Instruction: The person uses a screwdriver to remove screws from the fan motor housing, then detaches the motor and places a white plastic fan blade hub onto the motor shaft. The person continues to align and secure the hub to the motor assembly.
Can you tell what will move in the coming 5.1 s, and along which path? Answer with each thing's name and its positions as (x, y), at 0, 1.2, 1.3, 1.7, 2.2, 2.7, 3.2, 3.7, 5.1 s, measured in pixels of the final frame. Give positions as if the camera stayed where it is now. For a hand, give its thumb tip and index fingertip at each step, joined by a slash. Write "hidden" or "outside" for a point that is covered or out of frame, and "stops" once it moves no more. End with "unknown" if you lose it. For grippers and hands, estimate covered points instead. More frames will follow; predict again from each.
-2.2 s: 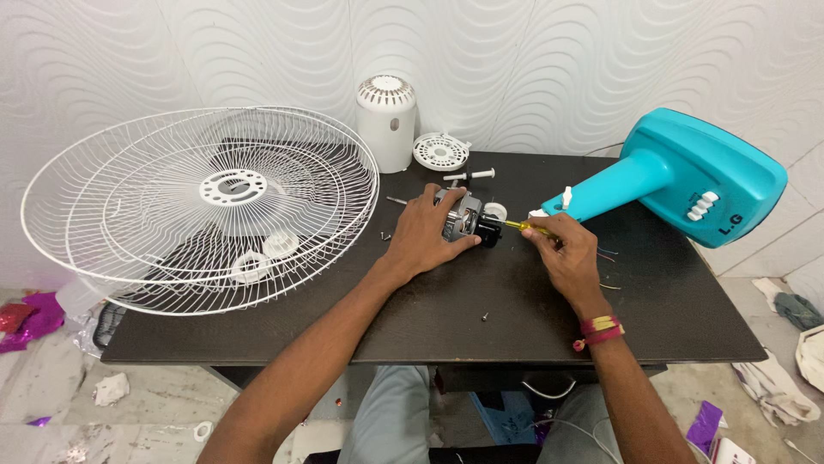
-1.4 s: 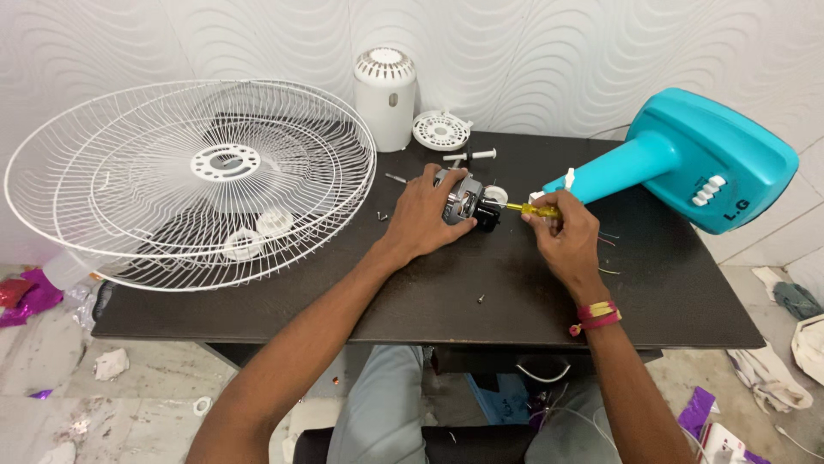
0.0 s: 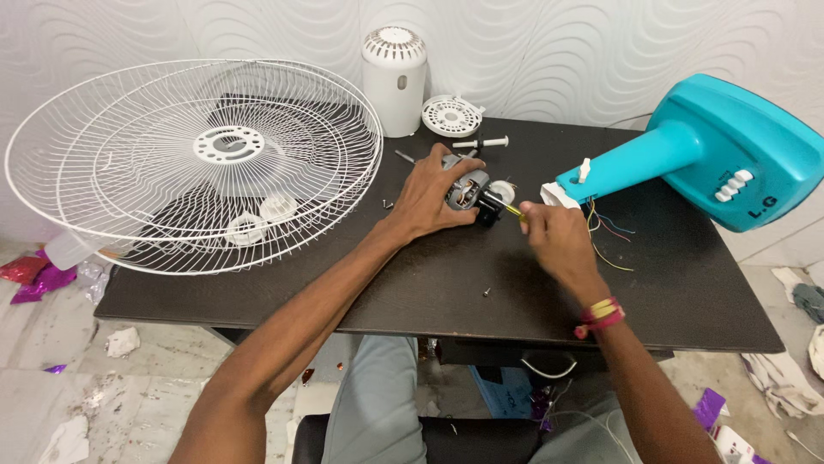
right hand: (525, 205)/(528, 234) (513, 213)/(520, 214) (517, 209)/(522, 226) (522, 206)/(515, 222) (515, 211)/(525, 222) (512, 220)/(522, 215) (513, 222)/(521, 222) (503, 218)/(510, 227) (513, 203)/(517, 222)

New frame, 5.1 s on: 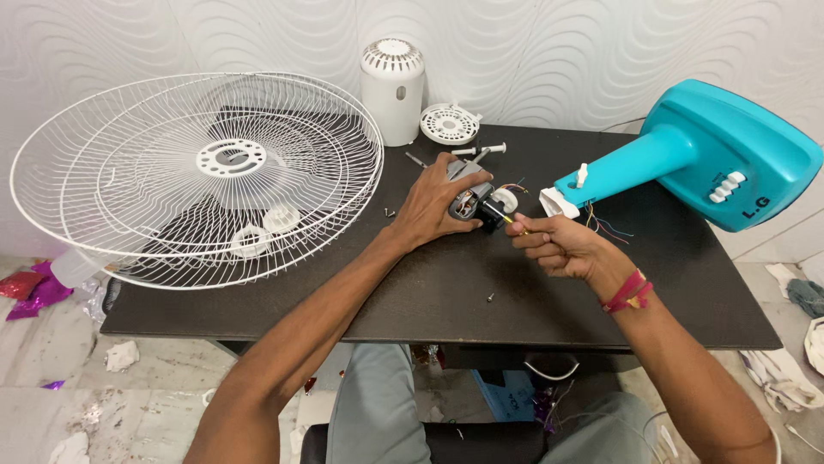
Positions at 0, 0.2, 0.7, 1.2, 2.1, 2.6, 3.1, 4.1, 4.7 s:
yellow screwdriver: (511, 223) (515, 228) (514, 226) (526, 215) (528, 219) (523, 214) (511, 208) (519, 224) (504, 218)
left hand: (479, 228)/(488, 177) (479, 227)/(489, 176) (480, 227)/(488, 170) (481, 224)/(481, 161) stops
right hand: (517, 211)/(522, 230) (521, 214)/(520, 232) (507, 231)/(513, 220) (525, 220)/(527, 207) (523, 225)/(527, 211) (523, 223)/(524, 208) (518, 211)/(516, 211) (508, 227)/(517, 218) (511, 219)/(509, 233)

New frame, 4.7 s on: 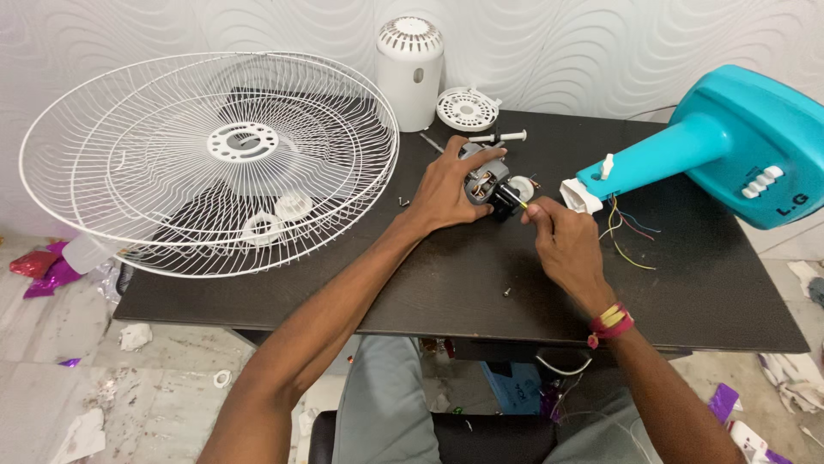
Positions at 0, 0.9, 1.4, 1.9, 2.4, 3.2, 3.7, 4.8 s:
yellow screwdriver: (525, 208) (525, 213) (525, 221) (549, 221) (563, 252) (547, 240) stops
black gearbox cover with white pin: (498, 137) (498, 137) (498, 137) (498, 137) (498, 137) (498, 137) (496, 139) (527, 183)
left hand: (490, 213)/(503, 151) (490, 211)/(505, 152) (487, 213)/(504, 153) (490, 211)/(500, 149) (489, 222)/(493, 141) (504, 204)/(477, 145) (499, 191)/(476, 140) (510, 189)/(513, 147)
right hand: (531, 209)/(529, 223) (526, 214)/(531, 224) (532, 203)/(523, 231) (541, 225)/(552, 222) (538, 258)/(549, 243) (556, 185)/(559, 178) (502, 140)/(519, 110) (533, 192)/(537, 179)

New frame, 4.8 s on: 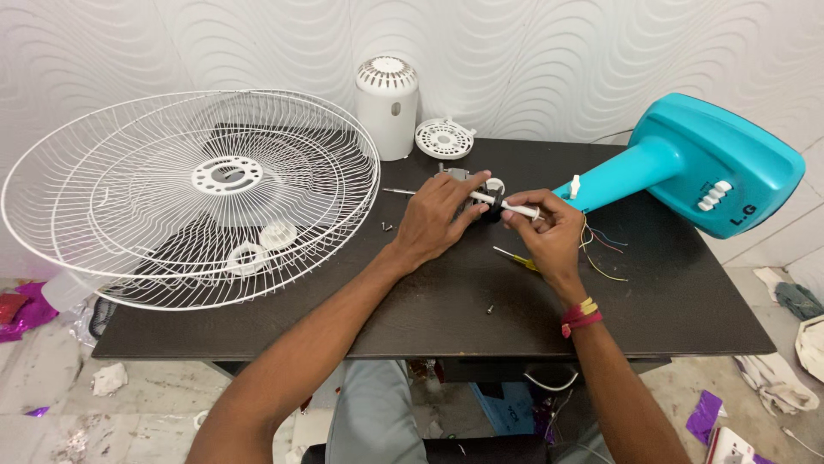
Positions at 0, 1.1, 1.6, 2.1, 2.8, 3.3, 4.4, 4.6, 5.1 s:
black gearbox cover with white pin: (501, 205) (496, 209) (504, 224) (507, 214) (487, 227) (487, 228) (487, 222) (491, 217) (487, 214)
left hand: (486, 210)/(486, 172) (475, 210)/(476, 202) (486, 235)/(486, 213) (472, 214)/(476, 181) (477, 230)/(470, 175) (478, 230)/(469, 176) (475, 226)/(469, 176) (476, 224)/(469, 175) (473, 223)/(467, 181)
right hand: (508, 213)/(511, 200) (521, 211)/(480, 225) (497, 226)/(513, 189) (510, 214)/(524, 191) (498, 219)/(500, 206) (496, 218)/(505, 210) (499, 211)/(502, 201) (499, 208)/(507, 197) (491, 206)/(500, 185)

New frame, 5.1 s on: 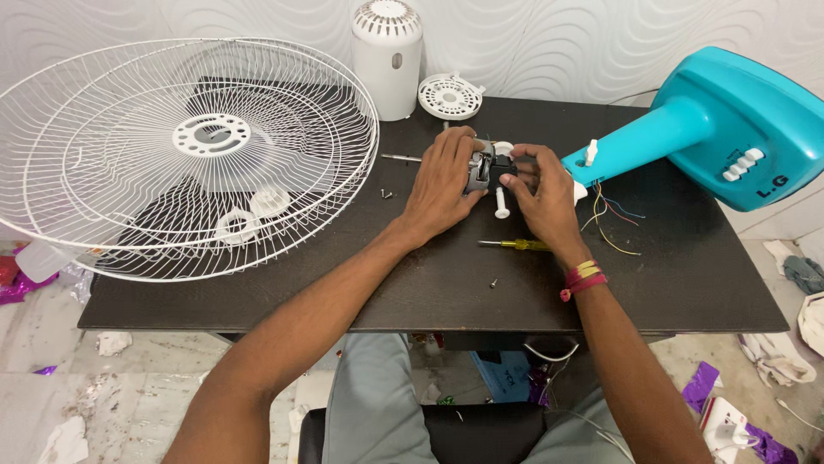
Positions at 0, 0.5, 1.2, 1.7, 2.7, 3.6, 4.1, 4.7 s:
black gearbox cover with white pin: (500, 183) (499, 180) (503, 183) (521, 183) (497, 186) stops
small metal screw: (493, 282) (493, 282) (493, 282) (493, 282) (493, 282) hidden hidden (511, 171)
left hand: (484, 193)/(479, 147) (483, 191)/(478, 144) (484, 201)/(481, 135) (428, 113)/(433, 91) (489, 194)/(481, 140) (480, 193)/(480, 143) (476, 191)/(470, 140) (477, 194)/(478, 142)
right hand: (504, 175)/(514, 152) (504, 188)/(514, 163) (513, 183)/(521, 164) (532, 183)/(538, 165) (504, 189)/(513, 169) (491, 292)/(487, 277) (524, 243)/(512, 239) (519, 172)/(531, 165)

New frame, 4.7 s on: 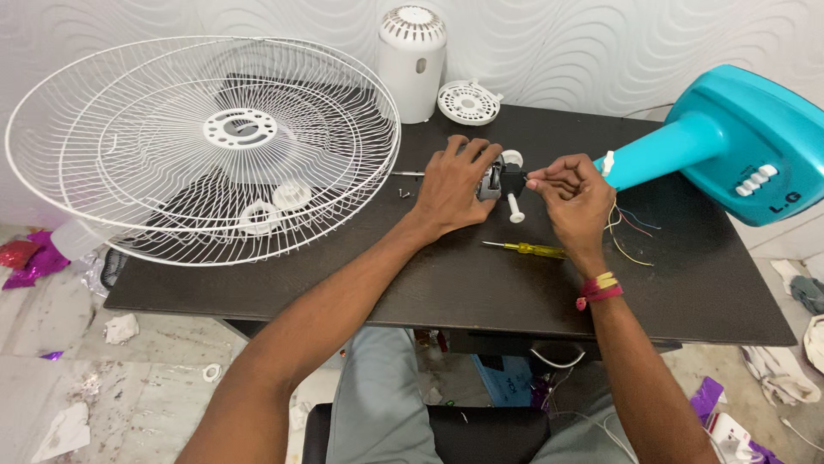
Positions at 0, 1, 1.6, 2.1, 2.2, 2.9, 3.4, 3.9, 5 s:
right hand: (535, 177)/(548, 171) (529, 184)/(539, 169) (531, 188)/(533, 181) (538, 183)/(543, 179) (534, 183)/(540, 182) (532, 181)/(539, 191) (523, 187)/(532, 183) (532, 180)/(540, 185) (527, 188)/(533, 182)

